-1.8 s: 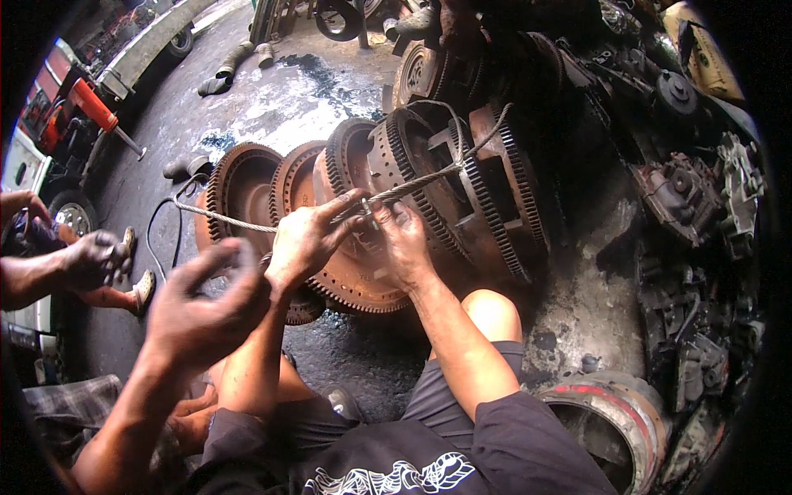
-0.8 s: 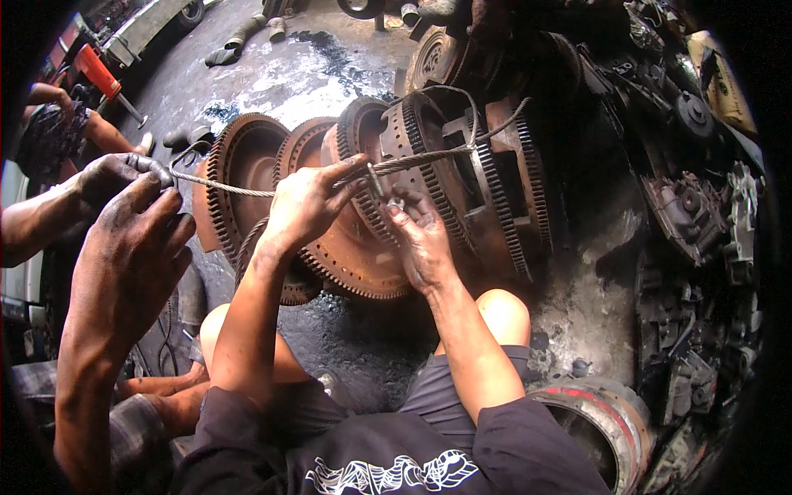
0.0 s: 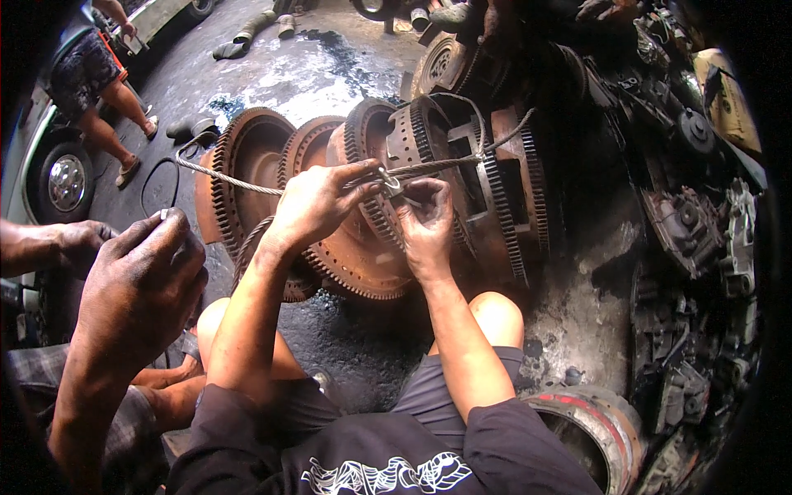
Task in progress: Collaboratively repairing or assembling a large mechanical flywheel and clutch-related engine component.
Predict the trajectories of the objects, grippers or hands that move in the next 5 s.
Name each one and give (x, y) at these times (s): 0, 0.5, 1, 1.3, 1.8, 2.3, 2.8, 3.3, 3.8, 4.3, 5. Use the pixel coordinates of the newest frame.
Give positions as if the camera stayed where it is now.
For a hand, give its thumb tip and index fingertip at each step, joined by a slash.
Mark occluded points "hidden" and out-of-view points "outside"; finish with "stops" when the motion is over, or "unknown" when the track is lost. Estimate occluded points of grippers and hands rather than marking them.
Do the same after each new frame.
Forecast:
steel wire rope: (366, 178) (364, 183) (353, 173) (364, 190) (352, 186) (353, 192) (348, 188) (351, 187) stops
silver U-bolt cable clamp: (391, 186) (387, 188) (378, 179) (388, 189) (375, 189) stops
left hand: (377, 192)/(373, 166) (377, 204)/(372, 177) (386, 241)/(374, 203) (385, 229)/(394, 219) (374, 228)/(384, 213) (355, 213)/(358, 186) (367, 224)/(371, 207) (387, 231)/(389, 224) (395, 247)/(398, 230) (391, 245)/(397, 232) (380, 252)/(385, 243)
right hand: (395, 202)/(407, 185) (390, 207)/(398, 195) (404, 210)/(403, 200) (407, 202)/(402, 192) (385, 197)/(382, 182) (384, 199)/(378, 186) (379, 195)/(374, 181) (379, 197)/(375, 185) (382, 196)/(376, 182) (380, 197)/(374, 183) (385, 193)/(378, 181)

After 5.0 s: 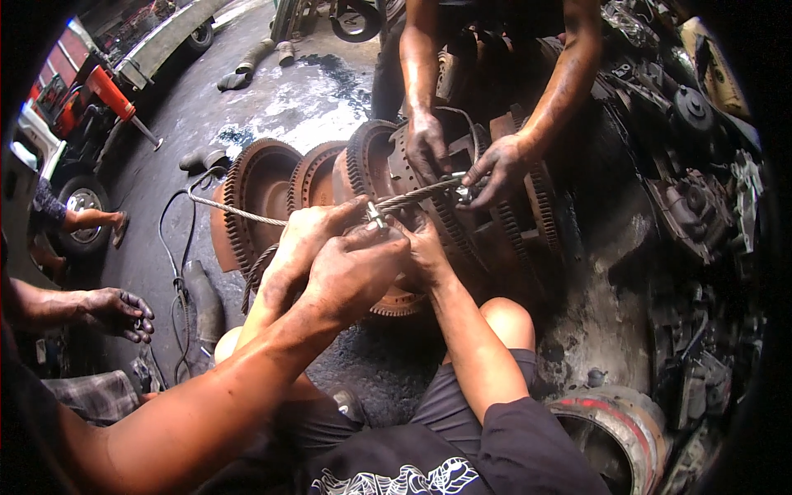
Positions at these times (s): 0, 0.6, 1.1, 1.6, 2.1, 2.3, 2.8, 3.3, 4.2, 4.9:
left hand: (388, 272)/(392, 262) (388, 266)/(402, 247) (365, 253)/(370, 233) (372, 233)/(369, 201) (369, 232)/(364, 203) (374, 227)/(368, 198) (374, 225)/(369, 198) (377, 226)/(370, 201) (378, 228)/(372, 203) (369, 227)/(365, 200)
right hand: (389, 215)/(382, 203) (388, 215)/(385, 203) (389, 221)/(385, 208) (393, 220)/(388, 207) (398, 216)/(390, 207) (404, 217)/(396, 206) (408, 220)/(398, 216) (409, 217)/(399, 217) (410, 216)/(392, 213) (402, 220)/(386, 213)

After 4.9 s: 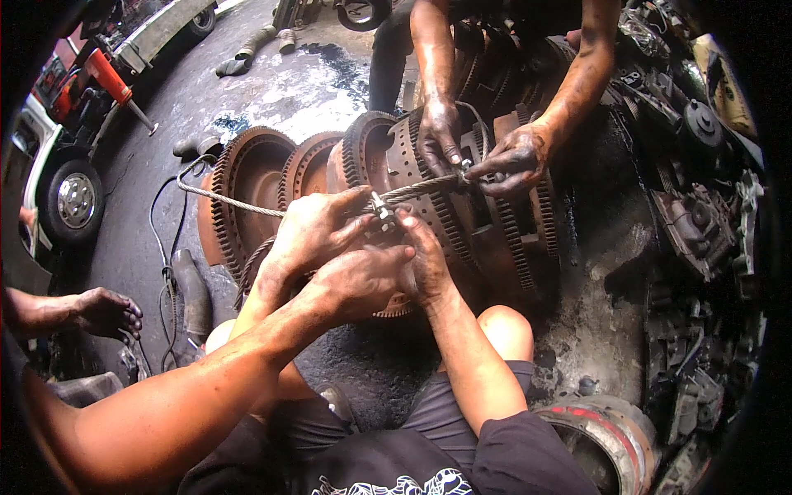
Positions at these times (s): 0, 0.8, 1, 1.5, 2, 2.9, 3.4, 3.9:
steel wire rope: (361, 203) (375, 199) (372, 196) (375, 198) (378, 197) (388, 198) (372, 194) (376, 197)
silver U-bolt cable clamp: (381, 210) (396, 204) (392, 200) (397, 203) (400, 203) (415, 200) (393, 196) (395, 204)
left hand: (368, 221)/(365, 193) (364, 257)/(372, 209) (379, 215)/(370, 187) (382, 216)/(376, 190) (389, 216)/(379, 189) (401, 217)/(393, 188) (382, 213)/(372, 187) (382, 217)/(373, 189)
right hand: (403, 216)/(387, 208) (395, 230)/(409, 222) (391, 239)/(406, 232) (393, 229)/(411, 220) (388, 225)/(410, 222) (405, 222)/(425, 213) (390, 223)/(408, 209) (393, 228)/(408, 215)

